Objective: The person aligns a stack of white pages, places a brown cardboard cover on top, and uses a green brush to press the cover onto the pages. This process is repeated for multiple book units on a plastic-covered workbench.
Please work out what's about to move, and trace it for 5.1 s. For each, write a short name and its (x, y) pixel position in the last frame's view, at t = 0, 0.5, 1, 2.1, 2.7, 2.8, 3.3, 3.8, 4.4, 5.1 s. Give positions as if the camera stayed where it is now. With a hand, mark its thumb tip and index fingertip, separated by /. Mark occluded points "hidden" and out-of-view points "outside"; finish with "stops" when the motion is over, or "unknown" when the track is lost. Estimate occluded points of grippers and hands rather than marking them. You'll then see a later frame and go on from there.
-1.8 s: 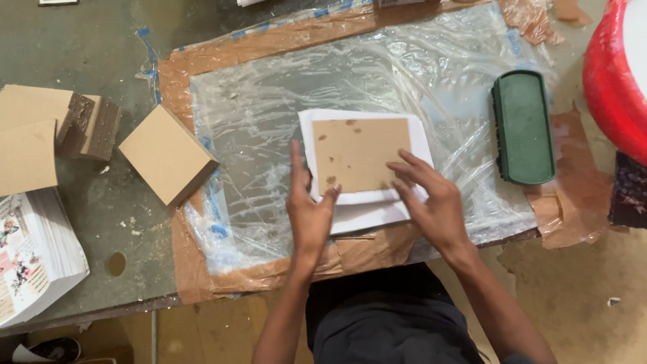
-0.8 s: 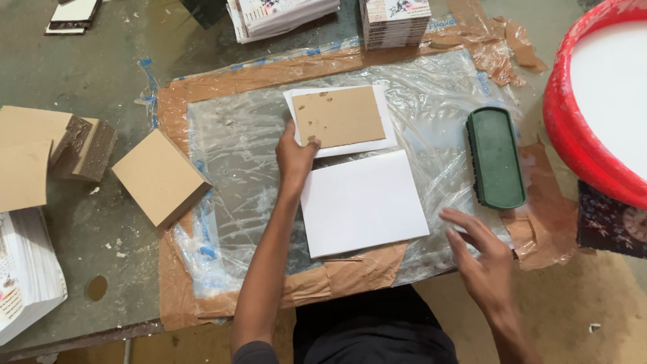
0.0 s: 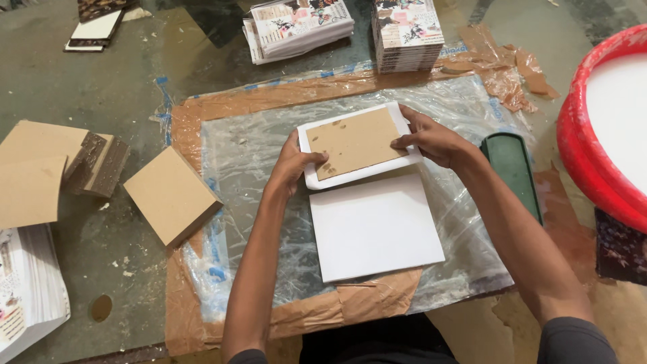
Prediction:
green brush: (513, 174) (513, 174) (513, 174) (379, 200) (477, 196) (434, 193) (311, 248) (494, 174) (504, 186) (504, 186)
brown cardboard on white sheet: (355, 145) (354, 129) (355, 133) (353, 142) stops
brown cardboard cover: (170, 195) (170, 195) (170, 195) (170, 195) (170, 195) (170, 195) (170, 195) (170, 195) (143, 166) (383, 238)
left hand: (327, 158)/(313, 132) (326, 141)/(313, 127) (332, 145)/(309, 132) (336, 274)/(326, 216) (398, 273)/(382, 237) (431, 262)/(423, 240) (456, 257)/(439, 234) (250, 242)/(223, 228) (188, 202)/(178, 198) (357, 280)/(367, 245)
right hand: (394, 145)/(391, 109) (385, 137)/(386, 110) (386, 137)/(404, 117) (365, 249)/(375, 197) (475, 224)/(507, 175) (432, 225)/(472, 174) (299, 292)/(307, 233) (471, 207)/(494, 173) (447, 251)/(445, 224) (431, 248)/(428, 223)

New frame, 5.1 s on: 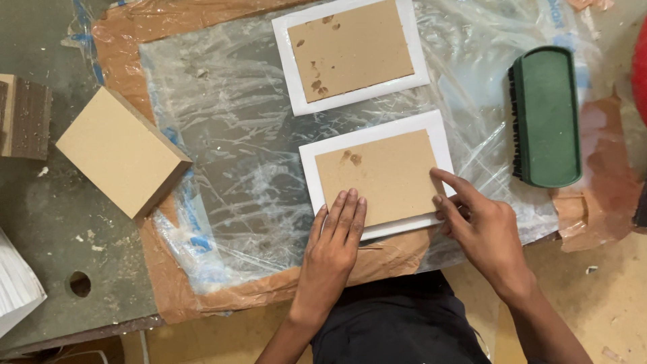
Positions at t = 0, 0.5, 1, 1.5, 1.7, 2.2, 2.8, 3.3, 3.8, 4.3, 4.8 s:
brown cardboard cover: (380, 180) (379, 180) (380, 182) (376, 178) (379, 182) (380, 179) (376, 181) (364, 171) (378, 183) (355, 62) (345, 50)
white paper sheet: (378, 179) (378, 179) (378, 179) (378, 179) (378, 179) (378, 179) (374, 178) (360, 175) (378, 184) (353, 62) (345, 50)
left hand: (348, 239)/(361, 202) (347, 240)/(362, 200) (349, 239)/(362, 202) (329, 179)/(305, 146) (336, 173)/(298, 141) (336, 176)/(303, 153) (314, 167)/(303, 151) (338, 217)/(302, 160) (342, 228)/(318, 169) (321, 105)/(283, 61) (319, 90)/(272, 41)
right hand: (438, 204)/(437, 172) (441, 200)/(437, 169) (449, 205)/(436, 172) (412, 191)/(418, 163) (377, 217)/(373, 177) (375, 224)/(372, 182) (375, 223)/(373, 182) (401, 271)/(378, 253) (433, 206)/(428, 149) (405, 77)/(422, 29) (387, 61)/(411, 16)

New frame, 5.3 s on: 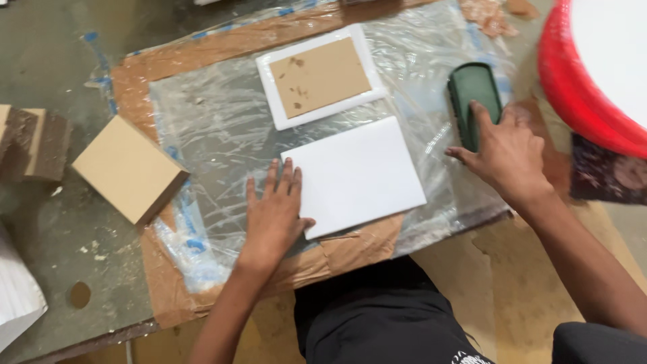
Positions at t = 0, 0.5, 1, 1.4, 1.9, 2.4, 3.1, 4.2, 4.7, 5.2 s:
green brush: (477, 106) (485, 114) (481, 122) (324, 165) (481, 147) (290, 201) (521, 157) (488, 118) stops
brown cardboard cover: (126, 169) (126, 169) (126, 169) (126, 169) (126, 169) (126, 169) (140, 161) (152, 131) (344, 176) (345, 174)
left hand: (311, 225)/(298, 165) (309, 222)/(295, 166) (310, 221)/(294, 169) (308, 226)/(292, 174) (356, 207)/(346, 177) (434, 199)/(426, 167) (156, 198)/(105, 195) (158, 203)/(150, 194) (319, 228)/(327, 190) (322, 228)/(329, 189)
right hand: (451, 149)/(475, 100) (453, 125)/(505, 107) (461, 160)/(474, 117) (323, 203)/(330, 153) (459, 159)/(488, 108) (277, 236)/(290, 173) (498, 166)/(532, 139) (437, 207)/(434, 184) (398, 191)/(396, 168) (399, 189)/(394, 165)

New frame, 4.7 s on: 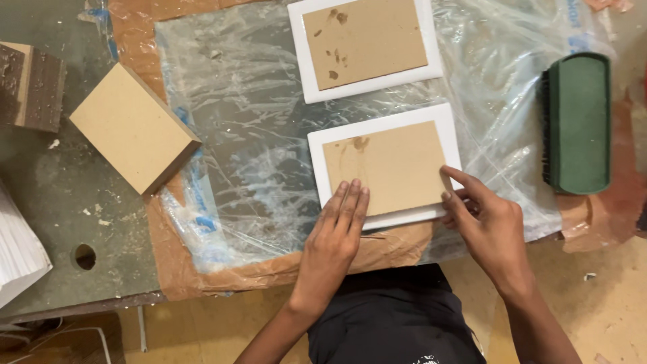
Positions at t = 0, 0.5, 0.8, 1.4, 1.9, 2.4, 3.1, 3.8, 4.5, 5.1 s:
left hand: (348, 227)/(364, 188) (351, 226)/(365, 186) (350, 228)/(366, 190) (347, 229)/(364, 190) (348, 226)/(365, 193) (338, 164)/(307, 134) (335, 162)/(307, 150) (310, 160)/(289, 134) (318, 159)/(306, 156) (343, 185)/(316, 145)
right hand: (447, 198)/(447, 170) (448, 196)/(447, 167) (454, 199)/(448, 170) (454, 193)/(447, 166) (451, 196)/(447, 170) (381, 207)/(381, 172) (378, 205)/(377, 172) (379, 204)/(382, 172) (381, 205)/(384, 172) (385, 203)/(392, 164)

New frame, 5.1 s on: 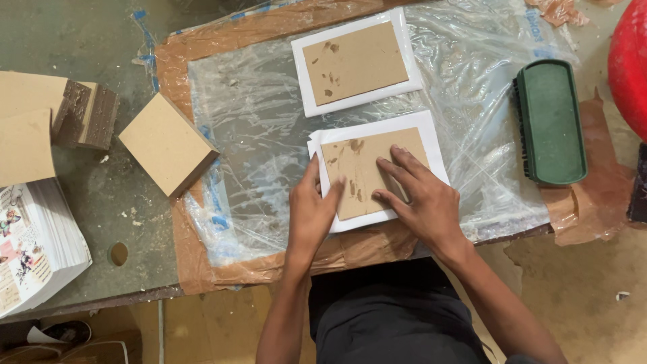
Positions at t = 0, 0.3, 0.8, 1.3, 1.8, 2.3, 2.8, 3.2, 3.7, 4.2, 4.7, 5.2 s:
green brush: (550, 122) (550, 122) (550, 122) (550, 122) (538, 124) (433, 162) (426, 152) (265, 204) (541, 141) (537, 129) stops
brown cardboard cover: (377, 173) (380, 165) (348, 37) (353, 63) (356, 70) stops
brown cardboard cover with glue marks: (166, 144) (166, 144) (166, 144) (166, 144) (166, 144) (166, 144) (166, 144) (166, 144) (166, 144) (166, 144) (165, 137) (143, 105)
white paper sheet: (377, 172) (380, 165) (350, 44) (354, 63) (357, 71) stops
left hand: (340, 177)/(316, 144) (355, 190)/(321, 147) (320, 78)/(290, 47) (325, 93)/(283, 53) (334, 221)/(318, 159) (327, 224)/(315, 165) (475, 200)/(451, 175) (479, 212)/(450, 174) (299, 181)/(278, 158) (327, 167)/(299, 145) (212, 134)/(158, 145) (164, 142)/(161, 141)
right hand: (377, 192)/(382, 158) (378, 184)/(382, 152) (469, 186)/(468, 159) (507, 203)/(513, 176) (505, 148)/(555, 105) (404, 185)/(434, 126) (401, 166)/(458, 103) (253, 234)/(260, 174) (515, 165)/(538, 136) (431, 180)/(443, 149) (459, 192)/(478, 153) (440, 202)/(440, 168)

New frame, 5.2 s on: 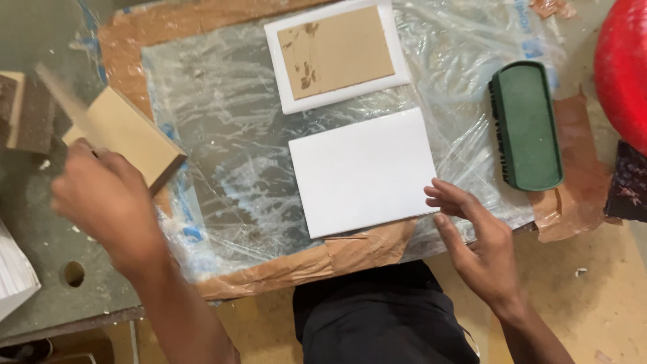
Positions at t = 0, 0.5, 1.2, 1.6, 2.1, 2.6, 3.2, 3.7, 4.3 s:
brown cardboard cover with glue marks: (75, 109) (366, 175) (372, 173) (372, 175) (370, 177) (373, 178) (192, 203) (127, 146) (127, 146)
left hand: (108, 158)/(104, 156) (346, 223)/(354, 202) (348, 227)/(357, 205) (347, 229)/(358, 207) (347, 225)/(342, 199) (347, 228)/(340, 207) (197, 188)/(192, 176) (250, 218)/(243, 198) (306, 224)/(306, 209)
right hand: (435, 216)/(435, 179) (431, 184)/(431, 155) (433, 195)/(433, 172) (432, 199)/(434, 180) (435, 197)/(435, 180) (435, 197)/(437, 181) (471, 207)/(485, 180) (445, 193)/(457, 157) (432, 188)/(439, 158)

